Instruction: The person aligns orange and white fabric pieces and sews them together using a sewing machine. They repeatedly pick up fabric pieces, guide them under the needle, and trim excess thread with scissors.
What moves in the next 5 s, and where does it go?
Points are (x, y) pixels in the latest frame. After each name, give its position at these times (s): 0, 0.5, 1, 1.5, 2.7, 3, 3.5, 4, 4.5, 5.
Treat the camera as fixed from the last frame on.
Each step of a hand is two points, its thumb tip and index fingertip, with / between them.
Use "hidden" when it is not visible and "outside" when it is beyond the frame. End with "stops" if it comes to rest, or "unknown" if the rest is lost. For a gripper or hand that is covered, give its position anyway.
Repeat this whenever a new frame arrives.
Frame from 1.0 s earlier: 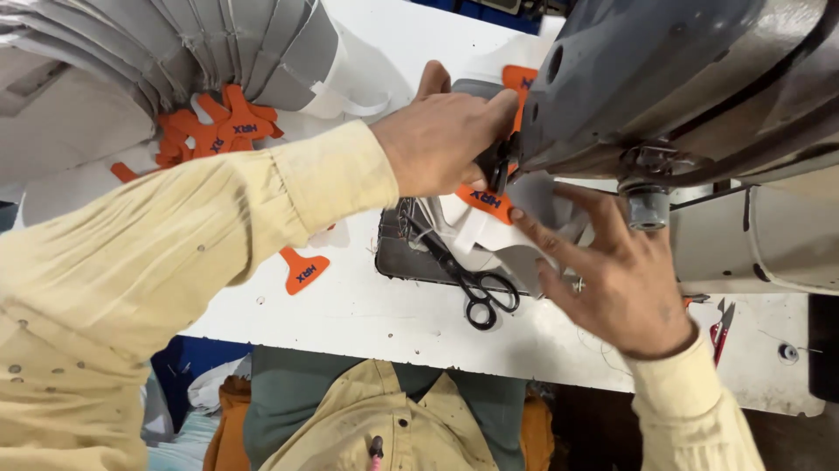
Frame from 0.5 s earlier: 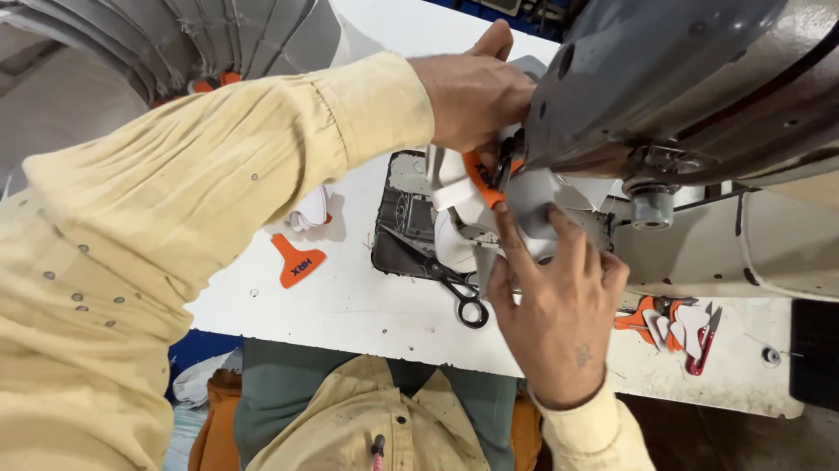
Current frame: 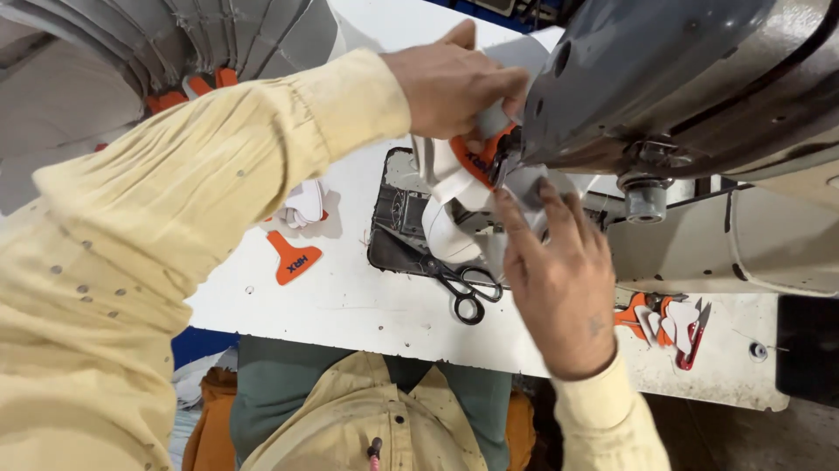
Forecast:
black scissors: (442, 272) (442, 272) (442, 272) (442, 272) (442, 272) (442, 272) (442, 309) (418, 319) (416, 264) (404, 271)
grey and white shoe upper with orange HRX patch: (478, 170) (466, 170) (466, 161) (468, 158) (468, 177) (472, 181) (461, 180) (468, 191) stops
grey and white shoe upper with orange HRX patch: (519, 55) (519, 55) (519, 55) (519, 55) (387, 163) (381, 168) (357, 175) (343, 183) (347, 167) (349, 20)
left hand: (480, 140)/(509, 106) (461, 159)/(468, 106) (458, 154)/(465, 98) (458, 147)/(472, 94) (471, 190)/(434, 170) (470, 194)/(434, 173) (463, 192)/(427, 174) (369, 182)/(347, 159) (364, 158)/(357, 140) (367, 124)/(309, 46)
right hand: (520, 226)/(503, 190) (542, 222)/(512, 186) (541, 218)/(512, 181) (543, 218)/(512, 174) (538, 124)/(533, 97) (505, 300)/(503, 287) (455, 344)/(455, 326) (411, 367)/(424, 376) (403, 290)/(409, 298) (402, 293)/(416, 297)

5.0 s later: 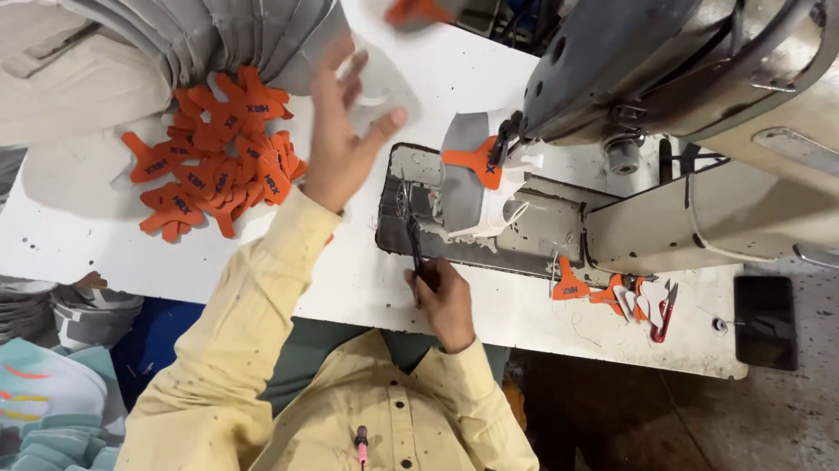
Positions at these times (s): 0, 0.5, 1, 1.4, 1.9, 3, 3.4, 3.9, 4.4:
black scissors: (416, 246) (460, 228) stops
left hand: (393, 110)/(348, 46) (481, 171)/(481, 152) (482, 151)/(482, 134) (478, 144)/(476, 132) (479, 149)/(468, 139) (449, 216)/(462, 178) (470, 231)/(474, 185) (478, 212)/(483, 163) (462, 199)/(482, 158)
right hand: (409, 275)/(421, 279) (482, 236)/(490, 200) (504, 220)/(498, 184) (521, 215)/(504, 175) (524, 209)/(510, 172) (528, 197)/(509, 177) (530, 178)/(515, 162) (538, 162)/(523, 147) (538, 172)/(524, 156)

